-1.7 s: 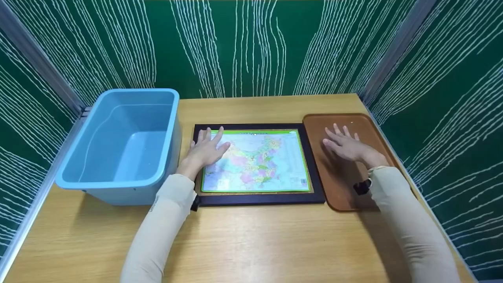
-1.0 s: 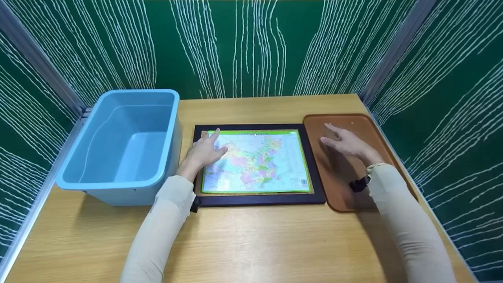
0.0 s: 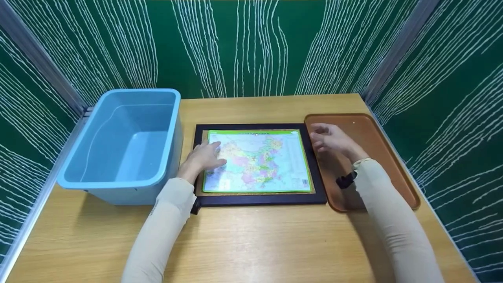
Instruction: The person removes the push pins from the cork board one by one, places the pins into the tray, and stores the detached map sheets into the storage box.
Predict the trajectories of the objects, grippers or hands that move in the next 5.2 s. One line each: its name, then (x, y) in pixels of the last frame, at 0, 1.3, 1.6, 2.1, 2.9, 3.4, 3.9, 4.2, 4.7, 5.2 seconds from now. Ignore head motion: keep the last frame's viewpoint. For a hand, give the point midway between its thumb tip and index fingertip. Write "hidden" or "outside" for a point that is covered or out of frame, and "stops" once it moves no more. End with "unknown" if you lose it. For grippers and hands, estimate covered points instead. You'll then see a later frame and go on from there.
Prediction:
left hand: (233, 149) (231, 162) (231, 161) stops
right hand: (322, 129) (285, 133) (278, 131) (270, 130) (264, 133) stops

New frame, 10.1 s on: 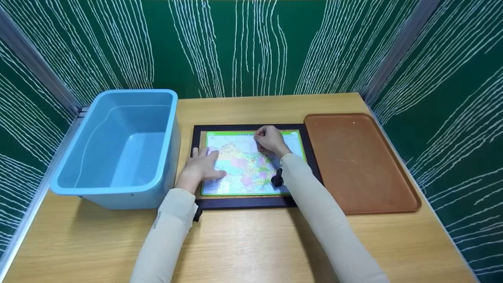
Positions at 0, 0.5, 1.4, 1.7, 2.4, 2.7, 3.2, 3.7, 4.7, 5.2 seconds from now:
small metal push pin: (255, 135) (256, 135) (255, 135) (257, 135) (258, 135) (258, 136) (256, 138) (255, 139) (258, 155) (281, 134)
right hand: (265, 136) (265, 136) (265, 136) (267, 134) (269, 131) (269, 132) (265, 137) (264, 137) (269, 154) (292, 133)

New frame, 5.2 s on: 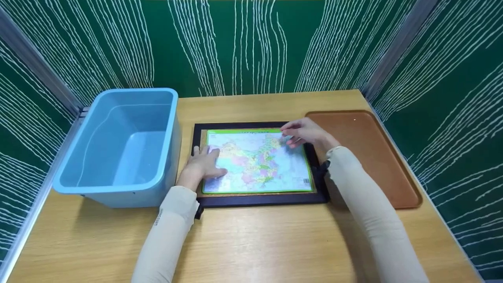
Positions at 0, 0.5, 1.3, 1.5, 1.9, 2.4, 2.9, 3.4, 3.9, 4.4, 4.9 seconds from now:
small metal push pin: (282, 132) (305, 128) (338, 135) (338, 135) (338, 135) stops
right hand: (292, 130) (316, 125) (349, 132) (349, 132) (348, 133) stops

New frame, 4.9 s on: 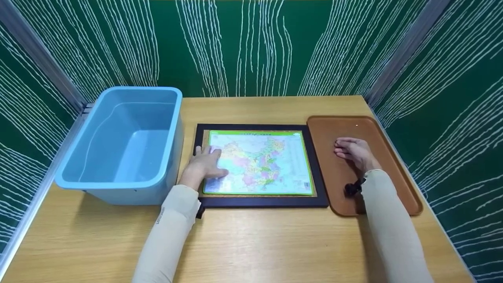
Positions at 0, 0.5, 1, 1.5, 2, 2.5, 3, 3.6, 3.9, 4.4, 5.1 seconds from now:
right hand: (347, 140) (346, 140) (346, 141) (346, 140) (347, 140) (350, 136) (338, 136) (322, 146) stops

